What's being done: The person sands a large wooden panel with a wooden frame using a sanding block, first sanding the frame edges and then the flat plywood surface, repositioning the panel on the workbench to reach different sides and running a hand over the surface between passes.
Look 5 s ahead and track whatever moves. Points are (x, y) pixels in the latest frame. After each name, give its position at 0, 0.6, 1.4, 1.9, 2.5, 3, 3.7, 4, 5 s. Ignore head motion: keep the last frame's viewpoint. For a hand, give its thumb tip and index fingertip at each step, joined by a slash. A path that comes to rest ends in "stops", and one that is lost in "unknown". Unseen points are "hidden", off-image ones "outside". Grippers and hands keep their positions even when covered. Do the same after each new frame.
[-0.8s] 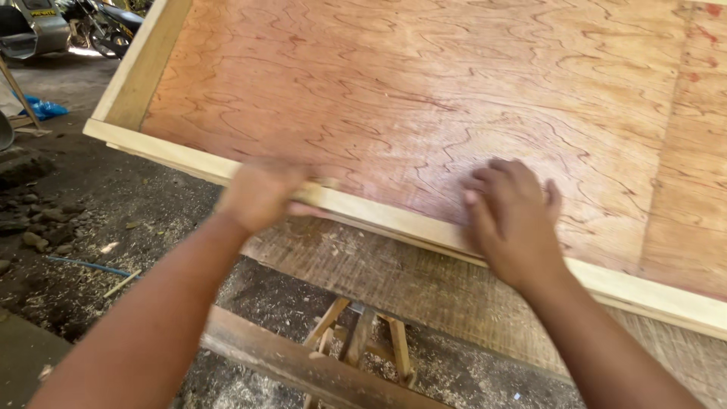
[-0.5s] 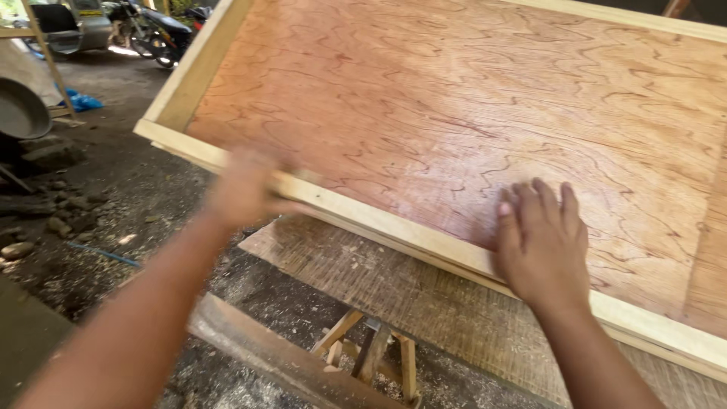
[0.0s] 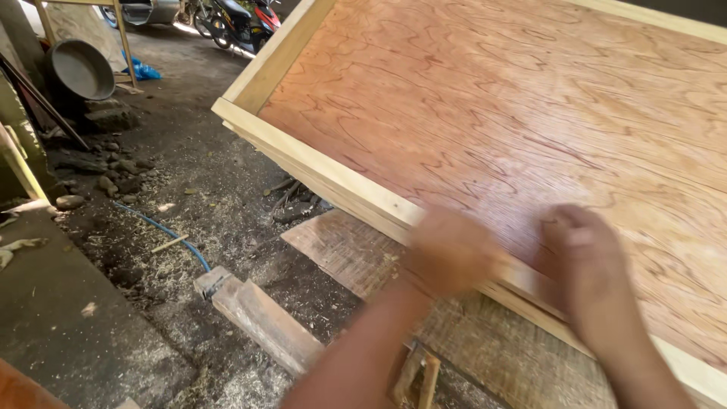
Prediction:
sanding block wrapped in tan sandpaper: (463, 254) (407, 184) (301, 165) (430, 248) (330, 179) (360, 199) (399, 217) (599, 332) (448, 246)
left hand: (496, 256)/(484, 251) (385, 178)/(328, 161) (295, 170)/(290, 158) (412, 224)/(383, 217) (367, 170)/(369, 168) (392, 245)/(385, 214) (466, 221)/(441, 222) (716, 366)/(675, 367) (494, 262)/(487, 258)
right hand: (566, 231)/(555, 209) (468, 237)/(467, 211) (457, 239)/(464, 204) (464, 236)/(464, 207) (522, 239)/(513, 182) (633, 276)/(630, 243) (668, 314)/(648, 265) outside (726, 396)/(718, 372)

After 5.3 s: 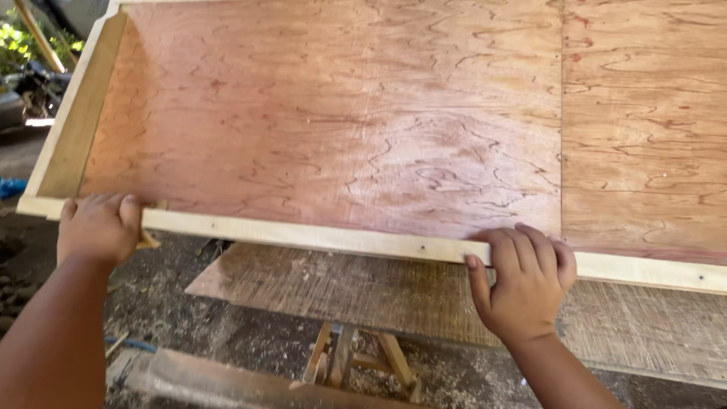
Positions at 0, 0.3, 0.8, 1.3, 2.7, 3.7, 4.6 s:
sanding block wrapped in tan sandpaper: (127, 227) (234, 225) (672, 263) (718, 267) (268, 235) outside (380, 239)
left hand: (137, 197)/(140, 202) (269, 216)/(273, 212) outside outside (306, 222)/(303, 228) outside (426, 241)/(417, 240)
right hand: (470, 250)/(483, 235) (482, 256)/(482, 235) outside outside (491, 262)/(515, 212) outside (605, 284)/(650, 238)

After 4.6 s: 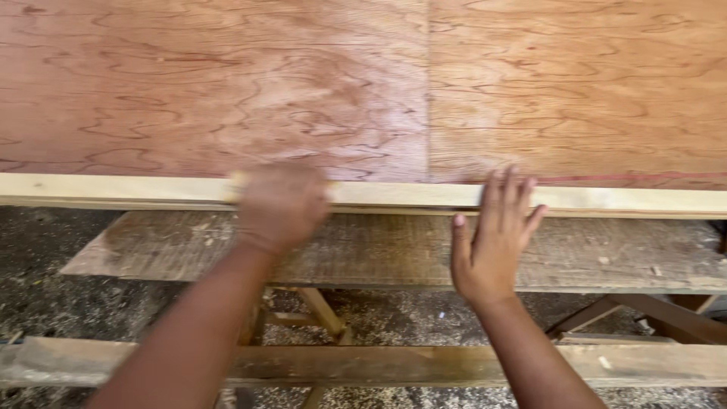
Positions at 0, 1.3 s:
sanding block wrapped in tan sandpaper: (267, 189) (351, 196)
left hand: (313, 187)/(307, 188) (392, 209)/(391, 191)
right hand: (462, 211)/(497, 168) (502, 254)/(521, 202)

